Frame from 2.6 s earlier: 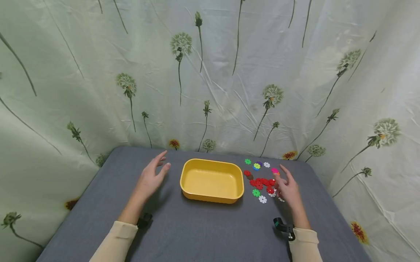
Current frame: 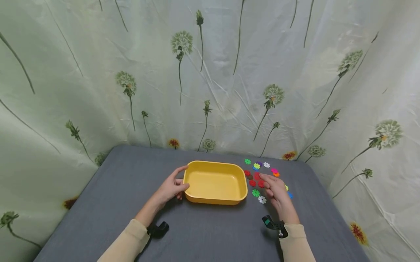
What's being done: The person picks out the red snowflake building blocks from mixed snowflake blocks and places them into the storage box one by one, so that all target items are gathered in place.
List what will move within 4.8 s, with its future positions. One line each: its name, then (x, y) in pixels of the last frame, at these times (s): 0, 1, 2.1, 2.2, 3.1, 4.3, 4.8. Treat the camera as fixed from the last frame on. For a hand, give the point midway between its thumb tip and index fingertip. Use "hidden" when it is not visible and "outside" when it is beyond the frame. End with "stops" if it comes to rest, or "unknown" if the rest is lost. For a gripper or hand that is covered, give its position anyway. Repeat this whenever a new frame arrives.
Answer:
red snowflake block: (257, 176) (206, 167) (196, 178) stops
right hand: (259, 175) (207, 165) (197, 177) (196, 178) (196, 167) (246, 171) (245, 174)

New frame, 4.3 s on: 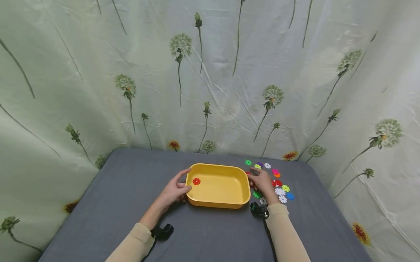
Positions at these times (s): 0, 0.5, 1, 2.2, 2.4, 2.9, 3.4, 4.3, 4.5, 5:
red snowflake block: (248, 174) (250, 173) (249, 167) (210, 167) (206, 173) (203, 180) stops
right hand: (247, 172) (246, 175) (247, 168) (206, 169) (203, 174) (201, 181) (201, 183) (222, 165) (234, 165) (257, 171)

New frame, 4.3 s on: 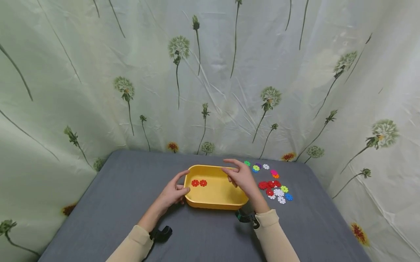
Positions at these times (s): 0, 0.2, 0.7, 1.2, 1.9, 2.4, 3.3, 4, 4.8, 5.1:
red snowflake block: (252, 185) (252, 185) (252, 185) (252, 185) (252, 184) (254, 180) (235, 168) (214, 170) (210, 181) (211, 183)
right hand: (220, 166) (232, 166) (256, 172) (253, 183) (251, 186) (253, 182) (233, 170) (213, 172) (208, 183) (210, 185)

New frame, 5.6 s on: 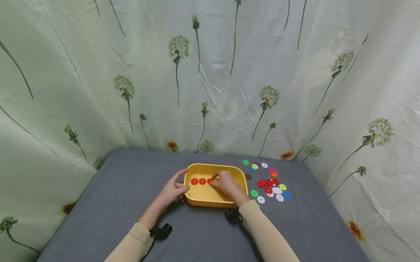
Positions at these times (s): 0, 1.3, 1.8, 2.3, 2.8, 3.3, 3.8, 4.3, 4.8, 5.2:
red snowflake block: (263, 183) (263, 183) (263, 183) (263, 183) (262, 183) (264, 180) (258, 169) (240, 165) (221, 165) (217, 169)
right hand: (209, 182) (263, 167) (267, 177) (261, 185) (260, 186) (264, 181) (257, 171) (239, 166) (220, 167) (215, 171)

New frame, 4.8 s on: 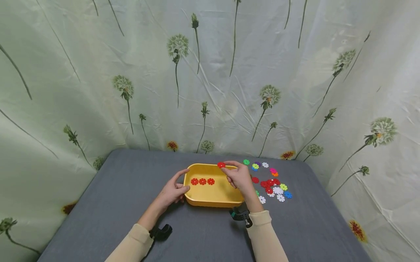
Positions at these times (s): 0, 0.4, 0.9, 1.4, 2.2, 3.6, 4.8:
red snowflake block: (221, 165) (217, 170) (219, 173) (218, 180) stops
right hand: (220, 167) (216, 172) (217, 176) (218, 181) (218, 185) (276, 165) (264, 187)

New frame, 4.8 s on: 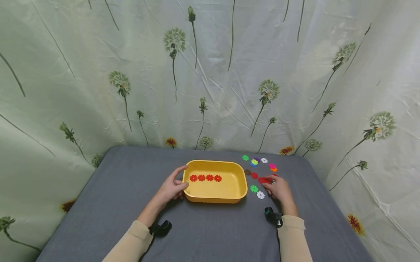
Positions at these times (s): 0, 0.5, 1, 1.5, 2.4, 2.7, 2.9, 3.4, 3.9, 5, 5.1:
red snowflake block: (262, 180) (260, 180) (260, 177) (254, 169) (223, 168) (224, 174) (224, 175) stops
right hand: (262, 183) (259, 181) (261, 176) (255, 167) (223, 168) (223, 173) (224, 177) (226, 181) (223, 179) (248, 162) (255, 161)

